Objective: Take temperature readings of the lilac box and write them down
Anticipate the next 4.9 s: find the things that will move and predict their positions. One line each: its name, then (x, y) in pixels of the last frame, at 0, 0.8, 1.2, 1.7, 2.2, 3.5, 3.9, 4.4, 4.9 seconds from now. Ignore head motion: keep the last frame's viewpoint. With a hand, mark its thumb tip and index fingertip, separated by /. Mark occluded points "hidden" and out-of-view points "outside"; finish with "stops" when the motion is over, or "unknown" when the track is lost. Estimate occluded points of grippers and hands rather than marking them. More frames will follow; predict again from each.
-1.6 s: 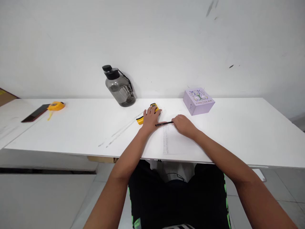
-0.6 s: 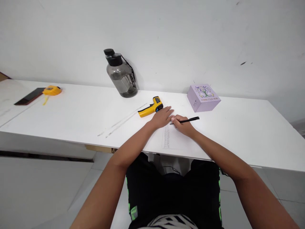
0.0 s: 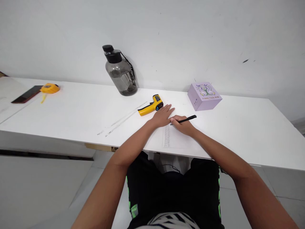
yellow infrared thermometer: (152, 105) (152, 105) (152, 105) (152, 105) (152, 105) (163, 97) (162, 96) (169, 102) (168, 102)
lilac box: (204, 96) (204, 96) (204, 96) (204, 96) (204, 96) (206, 96) (201, 91) (189, 95) (189, 95)
left hand: (173, 118)/(174, 109) (173, 118)/(174, 109) (173, 118)/(174, 109) (174, 117)/(175, 109) (174, 117)/(175, 110) (165, 98)/(163, 101) (167, 104)/(163, 101) (171, 110)/(168, 108) (171, 110)/(168, 105)
right hand: (171, 119)/(171, 124) (172, 119)/(171, 123) (172, 119)/(173, 124) (173, 118)/(173, 124) (173, 118)/(176, 124) (196, 105)/(215, 95) (216, 96)/(201, 98) (204, 99)/(191, 100) (203, 99)/(190, 100)

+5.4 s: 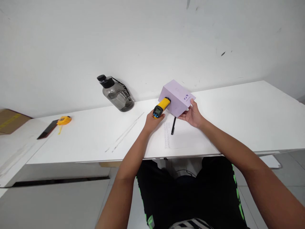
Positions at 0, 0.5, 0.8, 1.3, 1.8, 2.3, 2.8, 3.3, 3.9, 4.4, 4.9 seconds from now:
lilac box: (177, 98) (177, 98) (177, 98) (176, 98) (176, 98) (176, 98) (176, 98) (177, 98) (176, 98) (177, 98) (187, 94)
right hand: (192, 98)/(182, 101) (192, 98)/(182, 102) (192, 98)/(181, 102) (191, 98)/(181, 102) (191, 98)/(181, 102) (191, 98)/(181, 102) (191, 98)/(181, 102) (192, 97)/(181, 101) (192, 97)/(181, 101) (192, 97)/(182, 101) (189, 104)/(201, 88)

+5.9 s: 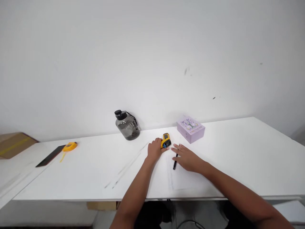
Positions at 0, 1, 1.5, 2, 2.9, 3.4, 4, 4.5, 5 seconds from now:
black pen: (176, 159) (183, 156) (183, 158) (182, 156) stops
left hand: (168, 146)/(162, 139) (171, 146)/(164, 139) (172, 153)/(162, 134) (171, 158)/(160, 137) stops
right hand: (177, 159)/(174, 157) (175, 151)/(172, 149) (173, 159)/(173, 157) (173, 158)/(175, 161) stops

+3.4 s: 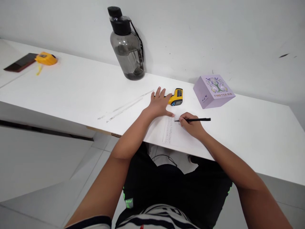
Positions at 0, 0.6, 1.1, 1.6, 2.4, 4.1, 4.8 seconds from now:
yellow infrared thermometer: (174, 98) (174, 98) (174, 98) (174, 98) (174, 98) (172, 86) (180, 100)
black pen: (193, 120) (193, 120) (193, 120) (193, 120) (200, 119) (186, 119) (186, 119)
lilac box: (214, 91) (214, 91) (214, 91) (214, 91) (214, 91) (217, 90) (205, 91)
left hand: (176, 117)/(172, 95) (175, 117)/(172, 95) (175, 117)/(172, 95) (175, 117)/(172, 95) (175, 117)/(172, 95) (174, 97)/(169, 85) (176, 107)/(180, 97)
right hand: (179, 119)/(180, 122) (179, 119)/(180, 122) (180, 118)/(181, 122) (179, 119)/(181, 122) (185, 115)/(185, 117) (220, 97)/(233, 94) (223, 98)/(210, 94)

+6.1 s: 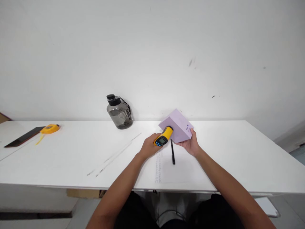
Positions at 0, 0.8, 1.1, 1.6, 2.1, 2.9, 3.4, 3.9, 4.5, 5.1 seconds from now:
yellow infrared thermometer: (163, 137) (163, 136) (163, 136) (163, 136) (163, 136) (163, 136) (150, 134) (152, 135) (151, 135) (144, 139)
black pen: (173, 151) (173, 151) (173, 151) (173, 151) (173, 151) (173, 151) (173, 151) (173, 151) (173, 150) (170, 136)
lilac box: (176, 125) (176, 126) (176, 125) (176, 126) (176, 126) (178, 124) (183, 125) (186, 125) (189, 125) (189, 125)
left hand: (162, 143)/(163, 136) (162, 143)/(162, 136) (162, 143)/(162, 136) (162, 143)/(163, 136) (162, 143)/(162, 136) (166, 147)/(162, 134) (156, 138)/(148, 133) (156, 139)/(149, 134) (155, 138)/(152, 126) (167, 151)/(160, 126)
right hand: (191, 127)/(181, 126) (190, 127)/(180, 128) (190, 127)/(180, 128) (190, 127)/(180, 128) (190, 127)/(180, 128) (192, 127)/(181, 127) (186, 131)/(196, 123) unknown

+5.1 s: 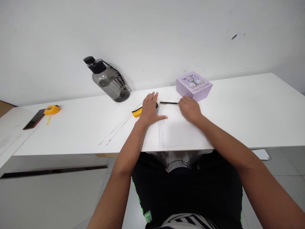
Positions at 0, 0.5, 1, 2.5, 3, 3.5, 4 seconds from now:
black pen: (171, 103) (187, 93) (180, 123) (178, 118) stops
left hand: (169, 118)/(158, 93) (168, 116)/(161, 96) (168, 116)/(164, 98) (168, 115)/(164, 101) stops
right hand: (179, 104)/(176, 106) (175, 103)/(178, 103) (166, 117)/(165, 119) (165, 119)/(169, 125) stops

